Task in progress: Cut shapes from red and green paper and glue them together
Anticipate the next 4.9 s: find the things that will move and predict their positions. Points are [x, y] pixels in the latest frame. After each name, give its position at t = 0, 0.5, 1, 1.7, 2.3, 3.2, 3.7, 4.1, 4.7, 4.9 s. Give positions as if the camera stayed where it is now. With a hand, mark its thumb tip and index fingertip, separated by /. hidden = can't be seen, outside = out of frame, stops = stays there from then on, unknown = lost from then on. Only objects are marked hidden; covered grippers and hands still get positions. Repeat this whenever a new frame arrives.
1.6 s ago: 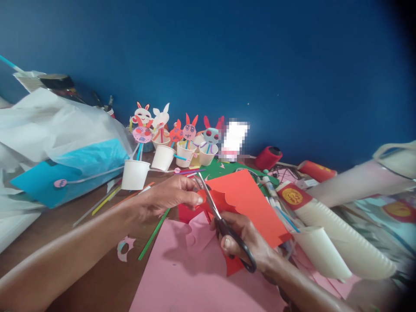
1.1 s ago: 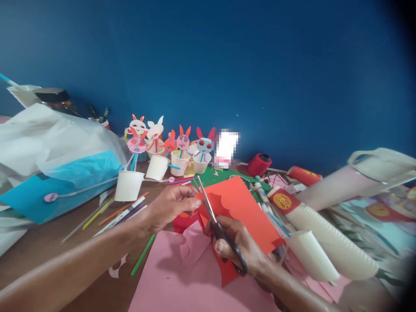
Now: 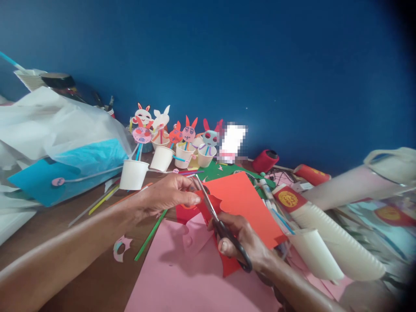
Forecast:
black-handled scissors: [220, 225] [220, 225] [221, 228] [222, 229] [229, 224] [226, 227] [240, 220] [247, 201] [247, 216] [246, 213]
red paper offcut strip: [208, 205] [207, 205] [206, 207] [206, 211] [208, 205] [206, 209] [211, 208] [213, 197] [208, 185] [211, 181]
small red paper cutout: [198, 195] [198, 193] [198, 196] [198, 199] [201, 192] [198, 197] [200, 196] [200, 181] [189, 174] [187, 167]
left hand: [201, 199]/[202, 203] [201, 196]/[203, 198] [201, 202]/[203, 203] [199, 205]/[204, 204] [201, 196]/[204, 196] [198, 203]/[206, 202] [201, 202]/[204, 202] [200, 181]/[198, 184] [189, 173]/[187, 171] [188, 170]/[187, 168]
right hand: [217, 247]/[210, 234] [219, 247]/[211, 235] [220, 248]/[210, 235] [223, 248]/[215, 238] [227, 245]/[215, 232] [227, 252]/[218, 235] [240, 242]/[228, 225] [246, 208]/[246, 198] [252, 218]/[244, 206] [252, 218]/[243, 204]

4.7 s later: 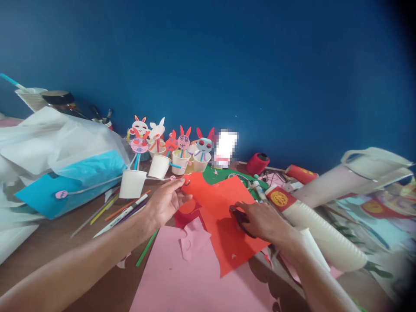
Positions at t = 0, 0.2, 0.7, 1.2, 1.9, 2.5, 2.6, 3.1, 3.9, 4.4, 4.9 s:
black-handled scissors: [239, 217] [238, 215] [217, 197] stops
red paper offcut strip: [203, 190] [206, 185] [209, 186] [219, 225] [226, 217] [220, 214] [228, 210] stops
small red paper cutout: [185, 181] [182, 175] [182, 172] [179, 169] [189, 181] [186, 183] [187, 182] [198, 197] hidden hidden hidden
red paper circle with drawn ring: [187, 206] [187, 206] [187, 206] [187, 206] [187, 206] [187, 206] [187, 206] [187, 206] [189, 203] [204, 194] [215, 201]
small pink paper scrap: [194, 238] [194, 238] [194, 238] [194, 238] [194, 238] [194, 238] [194, 238] [210, 232] stops
left hand: [185, 180]/[183, 178] [184, 177]/[183, 176] [183, 174]/[183, 172] [180, 171]/[180, 172] [189, 183]/[187, 184] [187, 184]/[186, 183] [188, 183]/[186, 183] [196, 196]/[196, 196] [190, 202]/[189, 197] [192, 198]/[197, 200] [200, 201]/[207, 189]
right hand: [246, 219]/[239, 208] [246, 219]/[237, 206] [238, 198]/[234, 192] [233, 229]/[228, 223] [240, 221]/[234, 214] [229, 208]/[228, 201] [211, 227]/[210, 225] [213, 215]/[209, 212] [214, 211]/[213, 214] [221, 202]/[222, 205] [223, 203]/[225, 207]

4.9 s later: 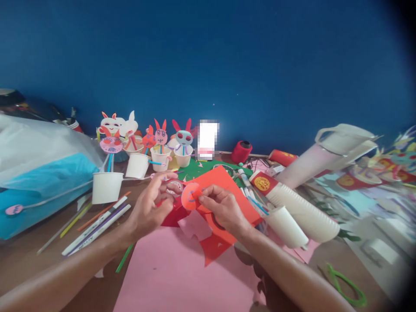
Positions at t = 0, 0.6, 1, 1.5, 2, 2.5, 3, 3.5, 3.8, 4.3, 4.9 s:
black-handled scissors: [196, 191] [196, 191] [196, 191] [196, 191] [196, 191] [196, 191] [196, 191] [216, 211] [216, 208] [242, 184] [256, 154]
red paper offcut strip: [204, 204] [204, 204] [204, 204] [204, 204] [204, 204] [204, 204] [204, 204] [204, 204] [204, 204] [212, 181] hidden
small red paper cutout: hidden hidden hidden hidden hidden hidden [188, 205] [177, 196] [176, 195] [175, 193] [168, 186]
red paper circle with drawn ring: [191, 196] [192, 197] [190, 201] [187, 198] [190, 201] [176, 241] [176, 251] stops
left hand: [175, 198]/[183, 184] [185, 199]/[187, 202] [188, 205]/[191, 201] [187, 201]/[188, 201] [190, 204]/[190, 206] [170, 238]/[163, 241] [189, 208]/[188, 209] [176, 196]/[171, 198] [175, 195]/[171, 197] [175, 194]/[170, 197] [169, 186]/[162, 189]
right hand: [200, 196]/[203, 200] [197, 200]/[199, 204] [195, 204]/[198, 209] [201, 197]/[198, 201] [192, 204]/[198, 193] [208, 188]/[205, 190] [195, 203]/[190, 200] [225, 210]/[227, 204] [223, 211]/[222, 196] [253, 187]/[258, 191] [270, 168]/[272, 162]

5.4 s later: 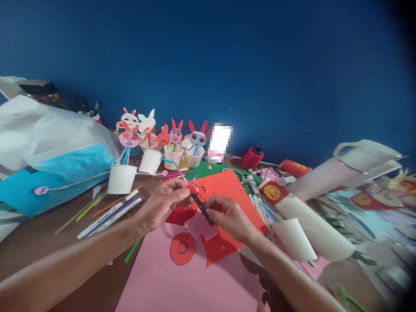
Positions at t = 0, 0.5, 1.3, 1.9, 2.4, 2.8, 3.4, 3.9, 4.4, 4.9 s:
black-handled scissors: [197, 200] [210, 199] [198, 212] [197, 212] [198, 212] [197, 211] [198, 213] stops
right hand: [206, 211]/[202, 212] [204, 218]/[202, 199] [198, 233]/[192, 214] [197, 233]/[191, 215] [197, 232]/[192, 216] [196, 232]/[191, 216] [200, 232]/[192, 217] [197, 231]/[193, 218] [196, 232]/[193, 217] [197, 236]/[192, 218]

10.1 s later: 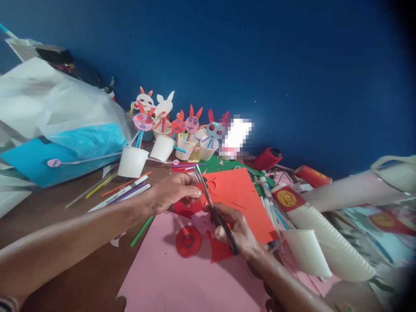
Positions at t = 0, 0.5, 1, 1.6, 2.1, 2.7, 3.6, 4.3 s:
right hand: [212, 231]/[204, 212] [213, 232]/[204, 211] [213, 230]/[204, 213] [211, 231]/[205, 218] [209, 234]/[206, 221] [210, 231]/[205, 216] [211, 228]/[205, 209] [209, 229]/[202, 210]

